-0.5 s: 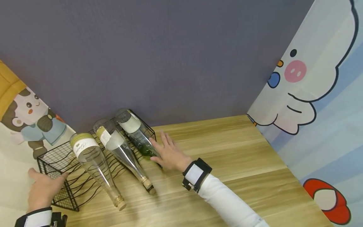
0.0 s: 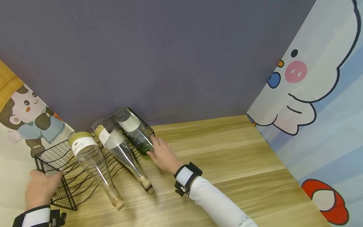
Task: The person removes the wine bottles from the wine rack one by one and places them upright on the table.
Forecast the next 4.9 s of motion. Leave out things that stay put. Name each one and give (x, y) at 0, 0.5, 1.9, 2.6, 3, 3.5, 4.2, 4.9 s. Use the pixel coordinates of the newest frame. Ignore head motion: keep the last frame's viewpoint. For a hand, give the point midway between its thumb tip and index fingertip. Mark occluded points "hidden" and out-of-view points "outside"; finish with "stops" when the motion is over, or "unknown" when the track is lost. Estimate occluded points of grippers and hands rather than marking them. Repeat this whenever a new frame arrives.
clear corked wine bottle with white label: (137, 132) (137, 132) (139, 134) (137, 130) (137, 127) (141, 123) (151, 115) (173, 109)
right hand: (150, 144) (152, 145) (152, 153) (153, 149) (154, 147) (158, 144) (169, 140) (188, 132)

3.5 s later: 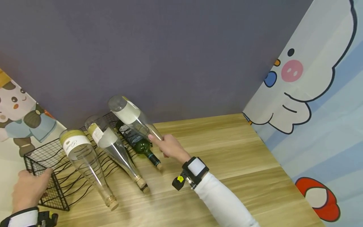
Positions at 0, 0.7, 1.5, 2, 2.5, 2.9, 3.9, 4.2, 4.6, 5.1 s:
clear corked wine bottle with white label: (136, 122) (146, 114) (169, 108) (183, 106) (192, 107) (201, 109) (209, 122) (210, 128) (211, 132) (211, 134)
right hand: (154, 143) (164, 139) (185, 131) (197, 128) (206, 128) (214, 130) (221, 140) (223, 145) (224, 149) (223, 152)

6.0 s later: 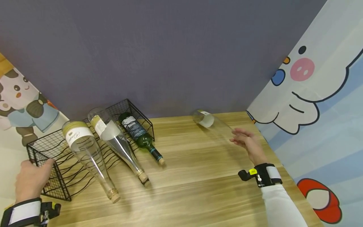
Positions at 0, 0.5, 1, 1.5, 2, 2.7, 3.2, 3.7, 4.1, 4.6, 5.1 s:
clear corked wine bottle with white label: (216, 125) (218, 121) (216, 123) (214, 127) (214, 126) (201, 135) (195, 139) (196, 136) (196, 141) stops
right hand: (236, 133) (245, 121) (249, 117) (247, 120) (242, 117) (210, 138) (192, 150) (195, 137) (196, 137) (196, 128) (195, 122)

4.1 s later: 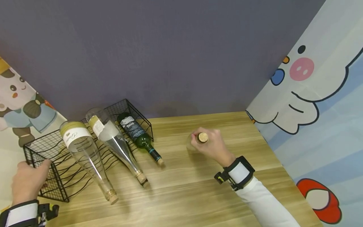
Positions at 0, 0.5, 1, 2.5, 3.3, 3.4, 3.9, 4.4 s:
clear corked wine bottle with white label: (195, 141) (195, 143) (195, 141) (193, 141) (196, 136) (197, 136) (203, 131) (210, 126)
right hand: (195, 137) (195, 128) (194, 122) (192, 133) (195, 129) (195, 128) (203, 121) (210, 115)

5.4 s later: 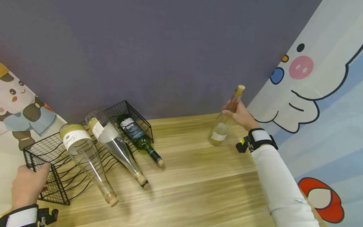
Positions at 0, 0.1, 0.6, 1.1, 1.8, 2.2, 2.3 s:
clear corked wine bottle with white label: (223, 122) (225, 121) (233, 120) (244, 123) (246, 122) stops
right hand: (227, 108) (229, 106) (241, 103) (253, 104) (259, 101) (266, 88) (267, 86)

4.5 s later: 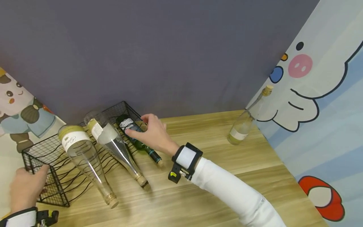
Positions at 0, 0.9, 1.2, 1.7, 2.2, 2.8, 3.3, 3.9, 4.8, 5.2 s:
clear corked wine bottle with gold and white label: (112, 143) (112, 143) (113, 142) (113, 141) (112, 139) (112, 139) (114, 138) (109, 134) (114, 128) (122, 124)
right hand: (135, 125) (119, 160) (120, 163) (126, 168) (127, 162) (130, 162) (129, 161) (131, 159) (137, 154) (143, 151)

